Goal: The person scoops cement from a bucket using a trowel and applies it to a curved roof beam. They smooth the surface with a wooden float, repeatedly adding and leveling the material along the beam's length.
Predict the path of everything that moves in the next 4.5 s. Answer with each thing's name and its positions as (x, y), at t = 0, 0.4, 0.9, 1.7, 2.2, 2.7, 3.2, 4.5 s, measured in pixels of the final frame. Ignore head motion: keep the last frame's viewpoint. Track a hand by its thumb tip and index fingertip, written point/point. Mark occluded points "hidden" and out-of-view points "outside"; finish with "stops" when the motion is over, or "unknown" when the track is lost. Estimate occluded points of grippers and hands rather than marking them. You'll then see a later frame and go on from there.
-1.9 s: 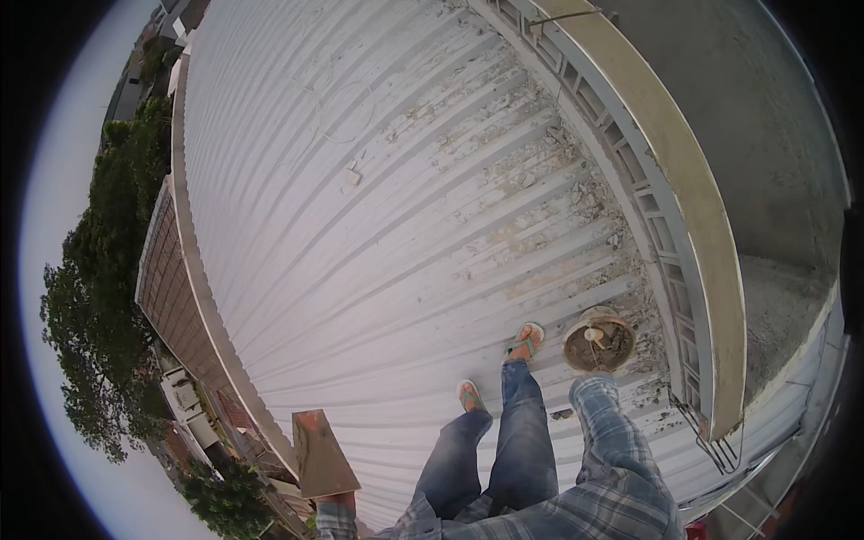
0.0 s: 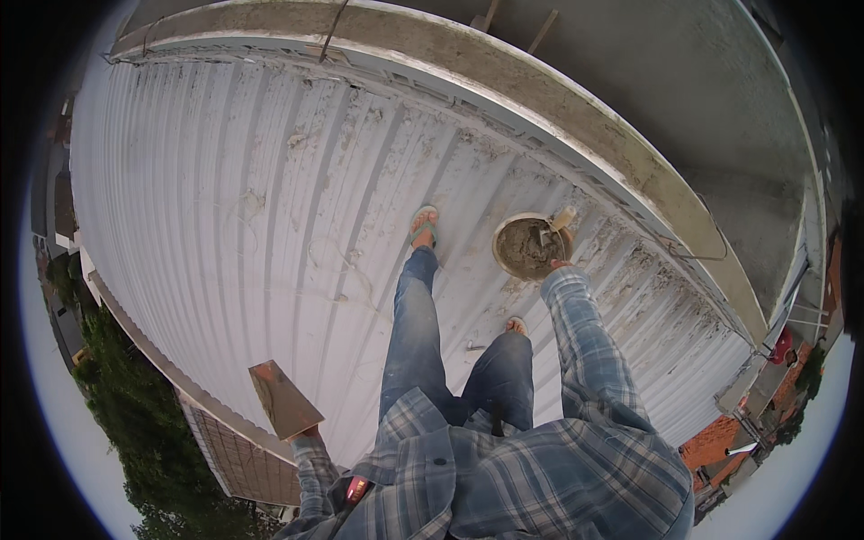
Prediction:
cement bucket: (531, 247) (516, 216) (507, 216) stops
metal trowel with wooden handle: (553, 228) (538, 206) (523, 207) (520, 255) (510, 288) (508, 272) (526, 264) (508, 244)
wooden plastering float: hidden (237, 293) (272, 253) (448, 221) (494, 230) (486, 232) (453, 231) (417, 233)
right hand: (557, 261)/(558, 263) (527, 230)/(526, 235) (471, 238)/(487, 224) (519, 275)/(532, 270) (514, 300)/(510, 308) (508, 282)/(502, 291) (513, 273)/(520, 277) (492, 275)/(489, 268)

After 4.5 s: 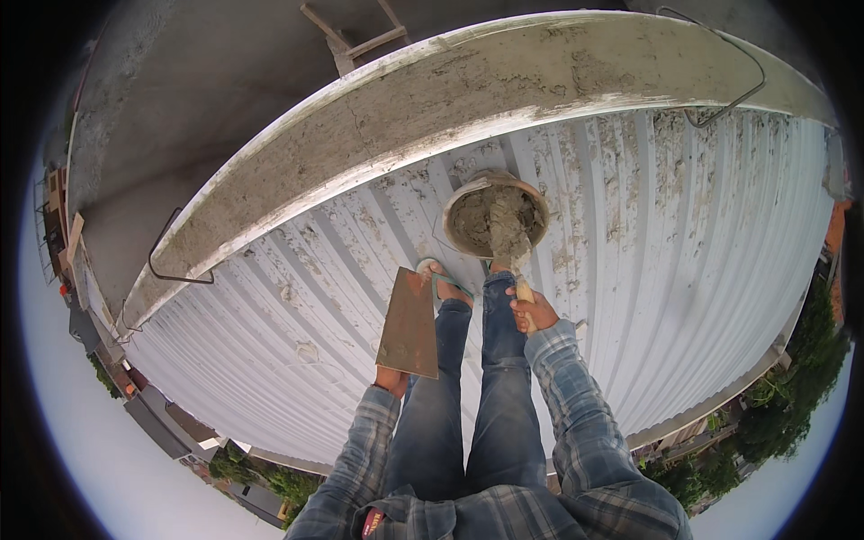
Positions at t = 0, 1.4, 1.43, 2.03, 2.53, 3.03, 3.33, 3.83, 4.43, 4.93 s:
metal trowel with wooden handle: (513, 250) (480, 134) (479, 136) (517, 239) (490, 239) (489, 260) stops
wooden plastering float: (409, 324) (392, 358) (389, 360) (379, 351) (406, 295) (444, 126) (400, 125) (347, 133) (464, 85) (662, 53)
left hand: (399, 340)/(402, 328) (379, 381)/(383, 363) (377, 383)/(382, 365) (371, 378)/(376, 356) (412, 328)/(435, 314) (391, 354)/(414, 348) (309, 362)/(329, 355) (265, 376)/(281, 374) (255, 362)/(269, 360) (264, 361)/(276, 359)
right hand: (514, 304)/(509, 293) (465, 200)/(487, 174) (462, 203)/(484, 177) (498, 292)/(518, 272) (483, 265)/(474, 255) (457, 134)/(475, 96) (402, 135)/(423, 102) (338, 147)/(361, 116) (458, 112)/(475, 86) (655, 64)/(675, 54)

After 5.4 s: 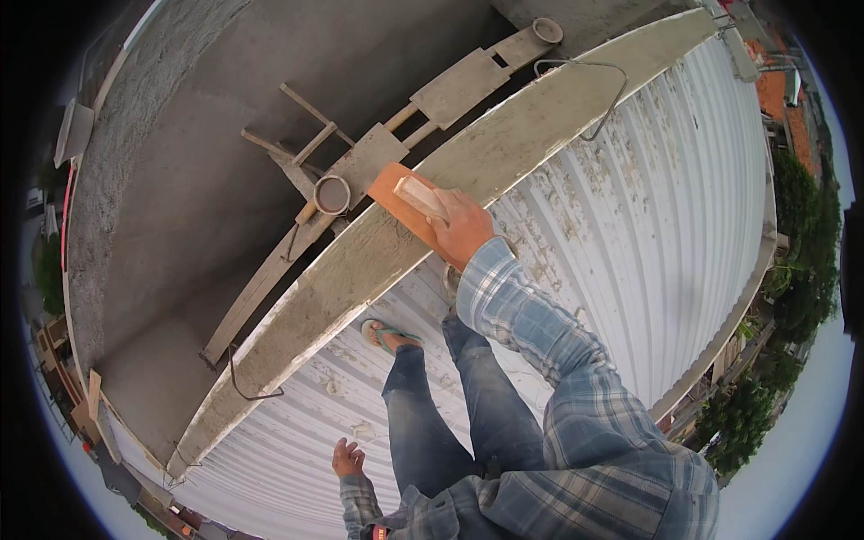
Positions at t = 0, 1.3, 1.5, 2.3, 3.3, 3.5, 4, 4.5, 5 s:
wooden plastering float: (416, 207) (288, 340) (292, 342) (261, 186) (519, 125) (508, 147) (290, 347) (292, 339) (323, 321)
left hand: (339, 443)/(343, 439) (352, 468)/(359, 463) (354, 466)/(361, 462) (369, 478)/(375, 475) (380, 442)/(382, 438) (390, 438)/(392, 433) (360, 449)/(362, 443) (345, 447)/(348, 440) (350, 432)/(352, 411)
right hand: (443, 209)/(448, 183) (311, 344)/(312, 323) (308, 332)/(310, 307) (271, 169)/(277, 138) (518, 130)/(531, 112) (510, 138)/(522, 120) (308, 339)/(309, 316) (313, 331)/(314, 310) (393, 306)/(366, 283)

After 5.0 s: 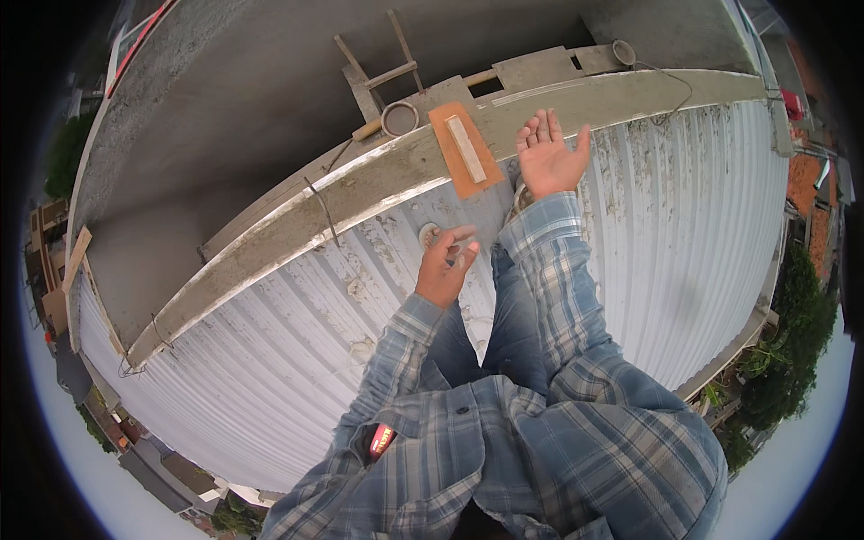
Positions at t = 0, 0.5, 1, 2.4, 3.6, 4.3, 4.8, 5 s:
left hand: (468, 248)/(468, 234) (635, 338)/(674, 316) (573, 259)/(603, 235) (638, 290)/(647, 275) (542, 344)/(565, 325) (539, 338)/(556, 311) (542, 338)/(557, 300) (550, 338)/(563, 299)

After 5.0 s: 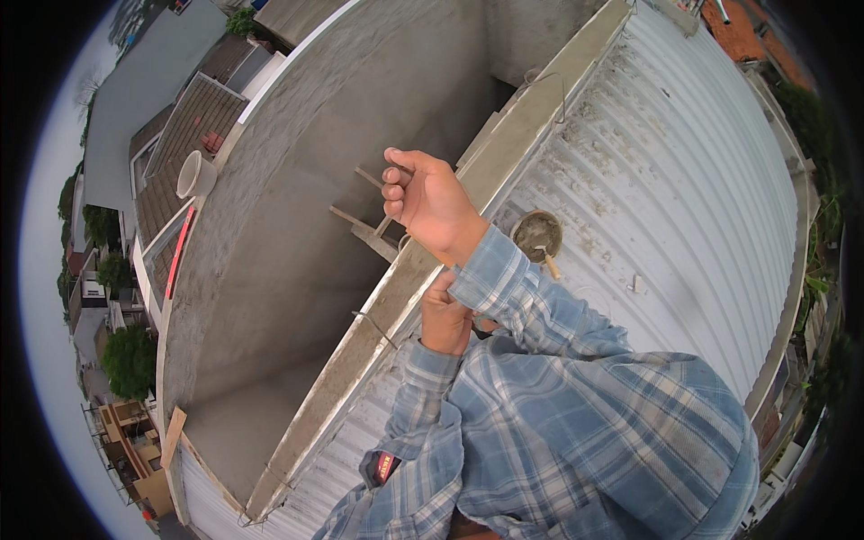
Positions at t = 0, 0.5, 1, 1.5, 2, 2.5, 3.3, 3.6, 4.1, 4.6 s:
wooden plastering float: (434, 243) (434, 243) (434, 243) (434, 243) (434, 243) (441, 236) (506, 156) (421, 274) (505, 305) (521, 287)
left hand: (476, 293)/(470, 270) (472, 280)/(469, 262) (465, 279)/(463, 261) (470, 279)/(467, 260) (445, 319)/(436, 308) (506, 429)/(503, 431) (519, 412)/(516, 416) (487, 400)/(485, 403) (485, 313)/(490, 306) (512, 289)/(517, 284)
right hand: (394, 153)/(394, 159) (407, 126)/(405, 133) (400, 131)/(396, 135) (402, 139)/(398, 141) (447, 170)/(447, 165) (449, 247)/(442, 227) (509, 157)/(511, 143) (430, 274)/(428, 256) (505, 301)/(496, 298) (549, 269)/(556, 265)

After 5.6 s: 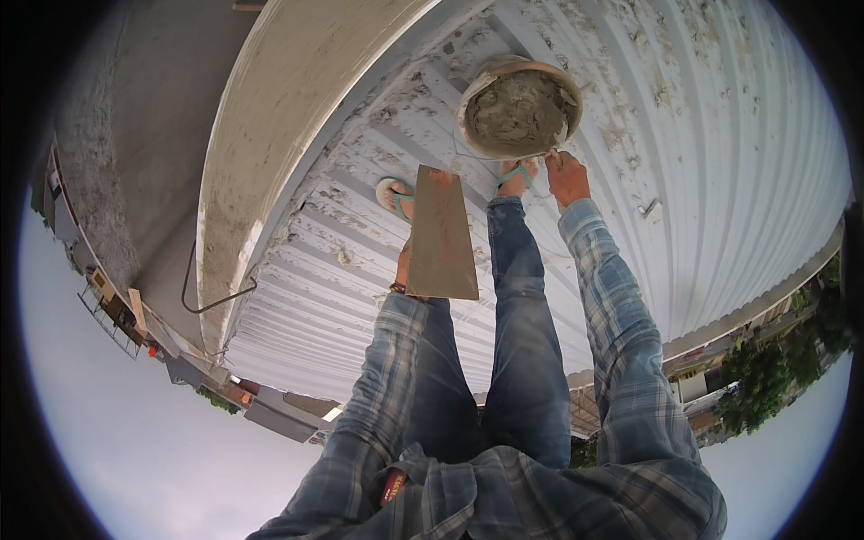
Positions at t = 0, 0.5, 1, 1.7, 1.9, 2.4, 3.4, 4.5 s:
metal trowel with wooden handle: (556, 146) (544, 156) (571, 33) (409, 54) (325, 156) (298, 162) outside (525, 124)
wooden plastering float: (441, 234) (457, 185) (483, 211) (388, 302) (370, 309) (354, 325) (343, 316) (442, 223)
left hand: (433, 241)/(436, 222) (441, 194)/(444, 176) (458, 220)/(462, 197) (360, 326)/(358, 302) (340, 331)/(339, 310) (324, 343)/(327, 327) (310, 335)/(324, 320) (383, 258)/(418, 236)
right hand: (547, 153)/(555, 159) (563, 179)/(547, 188) (622, 139)/(629, 103) (468, 71)/(453, 109) (360, 189)/(368, 202) (326, 193)/(334, 205) outside (522, 156)/(510, 151)

